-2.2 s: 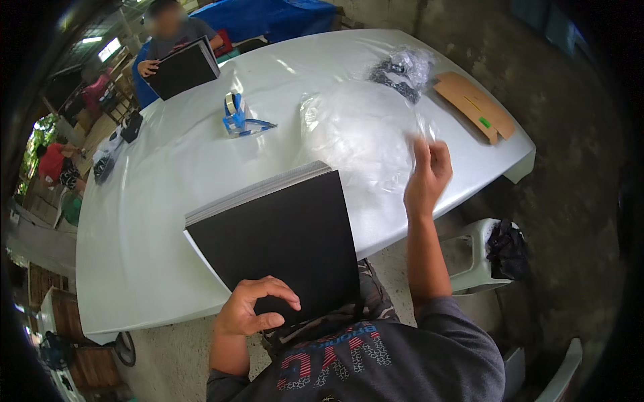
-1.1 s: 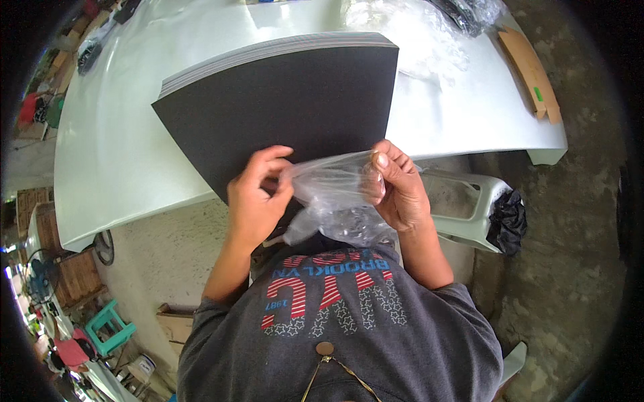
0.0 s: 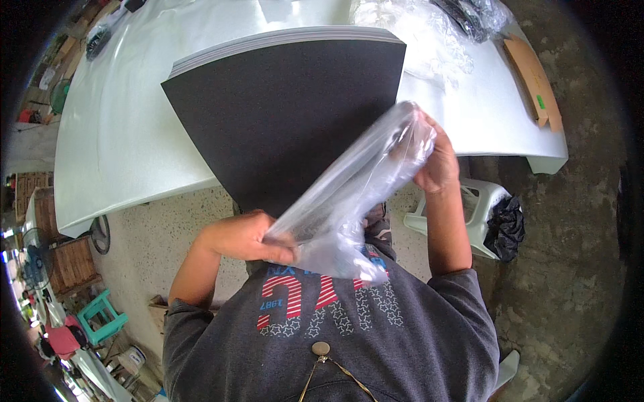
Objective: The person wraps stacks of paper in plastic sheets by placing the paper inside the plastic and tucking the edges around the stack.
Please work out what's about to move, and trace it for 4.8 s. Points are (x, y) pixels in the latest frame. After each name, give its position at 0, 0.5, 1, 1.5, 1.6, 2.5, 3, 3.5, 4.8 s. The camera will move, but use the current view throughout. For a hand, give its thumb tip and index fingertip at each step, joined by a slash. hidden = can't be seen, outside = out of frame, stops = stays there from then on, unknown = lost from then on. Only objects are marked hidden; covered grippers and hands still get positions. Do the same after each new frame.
stack of black and white paper: (287, 113) (287, 113) (287, 113) (287, 113) (286, 140) (294, 123) stops
clear plastic bag: (347, 196) (331, 200) (364, 182) (291, 99) (285, 93) (299, 115) (327, 300) (325, 305) (354, 280)
left hand: (283, 253)/(289, 242) (252, 212)/(261, 214) (256, 230)/(279, 224) (181, 131)/(171, 92) (169, 127)/(169, 78) (181, 153)/(186, 150) (240, 243)/(242, 233) (246, 217)/(252, 213) (227, 341)/(253, 323)
right hand: (425, 120)/(404, 112) (436, 144)/(412, 132) (461, 151)/(428, 116) (450, 75)/(453, 40) (420, 74)/(403, 38) (418, 133)/(405, 125) (405, 237)/(395, 234) (372, 197)/(370, 194) (467, 310)/(414, 310)

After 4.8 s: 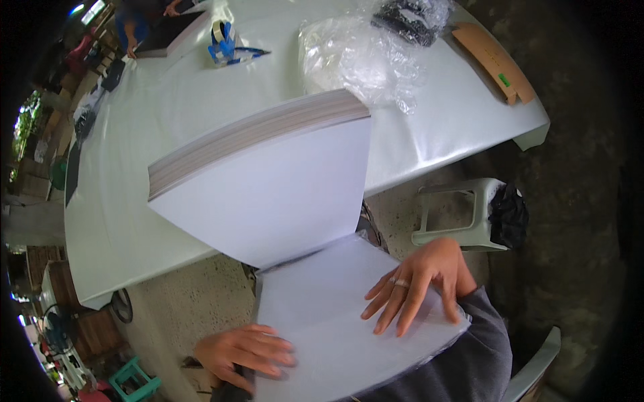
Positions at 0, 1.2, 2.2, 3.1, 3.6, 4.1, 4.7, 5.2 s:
clear plastic bag: (347, 317) (328, 333) stops
clear plastic bag: hidden (360, 215) (302, 224) (299, 239) (291, 235) (290, 243) (295, 237) (296, 254)
left hand: (247, 383)/(264, 366) (314, 318)/(309, 276) (273, 204)/(267, 205) (265, 212)/(258, 219) (279, 213)/(269, 210) (261, 213)/(262, 219) (267, 217)/(268, 210) (267, 257)/(262, 241)
right hand: (462, 320)/(405, 333) (341, 310)/(324, 316) (307, 189)/(304, 192) (300, 205)/(296, 209) (305, 199)/(300, 203) stops

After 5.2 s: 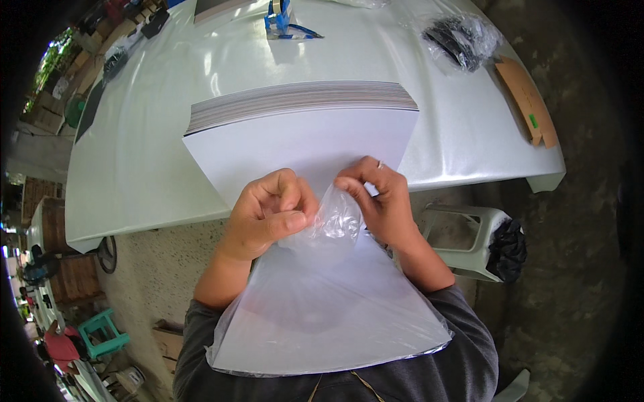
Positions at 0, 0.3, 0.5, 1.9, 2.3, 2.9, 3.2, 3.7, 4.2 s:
stack of black and white paper: (302, 141) (302, 141) (302, 141) (302, 141) (302, 141) (299, 160) (310, 148) stops
clear plastic bag: (327, 226) (329, 221) (303, 220) (296, 230) (385, 201) (290, 161) (305, 258) (328, 239) (310, 227)
left hand: (304, 221)/(300, 204) (322, 212)/(316, 216) (283, 178)/(292, 193) (173, 209)/(182, 181) (254, 231)/(273, 218) (203, 151)/(186, 131) (207, 254)/(202, 247) (207, 234)/(220, 225) (231, 241)/(232, 235)
right hand: (342, 180)/(341, 181) (342, 197)/(339, 192) (323, 255)/(321, 248) (420, 283)/(384, 231) (470, 181)/(454, 150) (436, 137)/(432, 96) (441, 210)/(446, 191) (428, 204)/(415, 190) (386, 217)/(379, 207)

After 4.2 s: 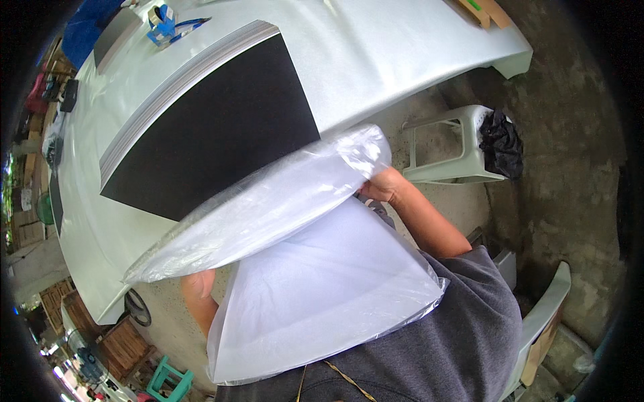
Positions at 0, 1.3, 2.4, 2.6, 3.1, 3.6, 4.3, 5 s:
clear plastic bag: (267, 206) (325, 282) (305, 255) stops
pile of clear plastic bags: hidden hidden (250, 11) (255, 6) outside outside (266, 3) (262, 4)
left hand: (206, 252)/(206, 245) (247, 275)/(266, 262) (246, 241)/(248, 219) (244, 236)/(243, 212) (252, 237)/(248, 215) (263, 239)/(260, 215) (273, 234)/(270, 208) (275, 218)/(275, 197)
right hand: (345, 160)/(334, 153) (352, 197)/(351, 189) (320, 2)/(315, 1) (265, 41)/(260, 29) (295, 40)/(301, 41) (300, 12)/outside (294, 16)/(300, 15) (287, 3)/(287, 17)

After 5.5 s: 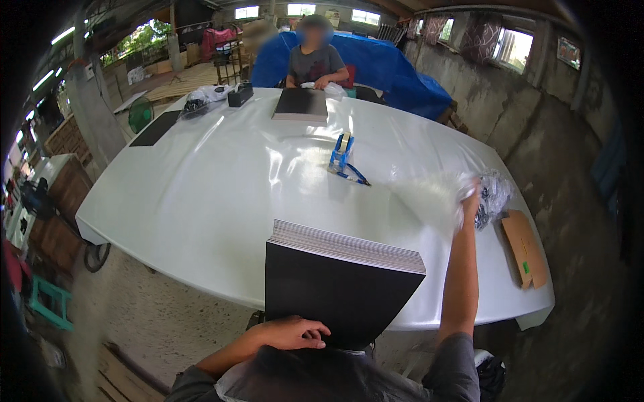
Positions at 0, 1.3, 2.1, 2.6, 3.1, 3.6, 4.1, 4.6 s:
clear plastic bag: hidden (330, 151) (298, 169) (342, 151) (433, 191) (520, 255) (404, 332) (353, 334)
pile of clear plastic bags: (438, 201) (404, 209) (412, 221) stops
left hand: (322, 345)/(327, 334) (308, 133)/(303, 140) (278, 138)/(284, 142) (292, 111)/(305, 110) (408, 205)/(392, 116) (384, 220)/(379, 174) (358, 361)/(369, 318) (338, 315)/(338, 315)
right hand: (471, 182)/(466, 178) (406, 179)/(402, 179) (385, 193)/(383, 187) (407, 145)/(402, 134) (481, 133)/(473, 118) (568, 283)/(568, 272) (366, 332)/(360, 327) (366, 311)/(363, 310)

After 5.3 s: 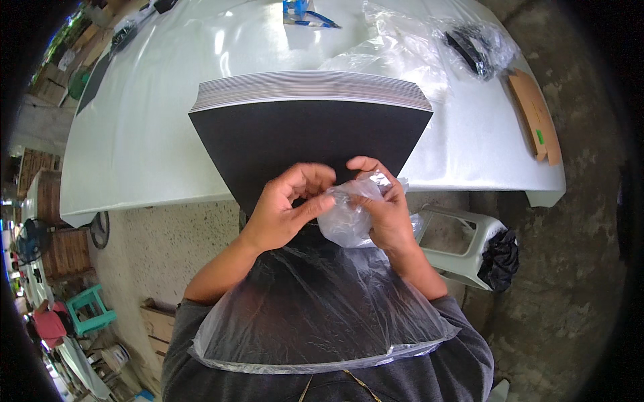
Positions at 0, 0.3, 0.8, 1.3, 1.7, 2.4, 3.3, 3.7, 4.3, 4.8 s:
stack of black and white paper: (310, 136) (310, 136) (310, 136) (310, 136) (310, 136) (310, 136) (310, 136) (308, 116) (317, 120) (309, 142)
clear plastic bag: (350, 211) (356, 208) (352, 209) (343, 214) (345, 214) (334, 197) (320, 230) (312, 169) (315, 183) (325, 261)
left hand: (324, 185)/(325, 180) (337, 186)/(335, 178) (294, 157)/(307, 168) (265, 170)/(291, 185) (235, 160)/(245, 178) (215, 180)/(243, 166) (231, 271)/(256, 259) (214, 133)/(204, 106) (202, 156)/(211, 148) (251, 224)/(254, 220)
right hand: (350, 190)/(351, 178) (356, 188)/(354, 183) (370, 216)/(361, 211) (385, 216)/(378, 215) (415, 178)/(402, 171) (425, 177)/(414, 170) (447, 191)/(434, 167) (443, 150)/(429, 103) (415, 168)/(405, 165) (386, 223)/(378, 221)

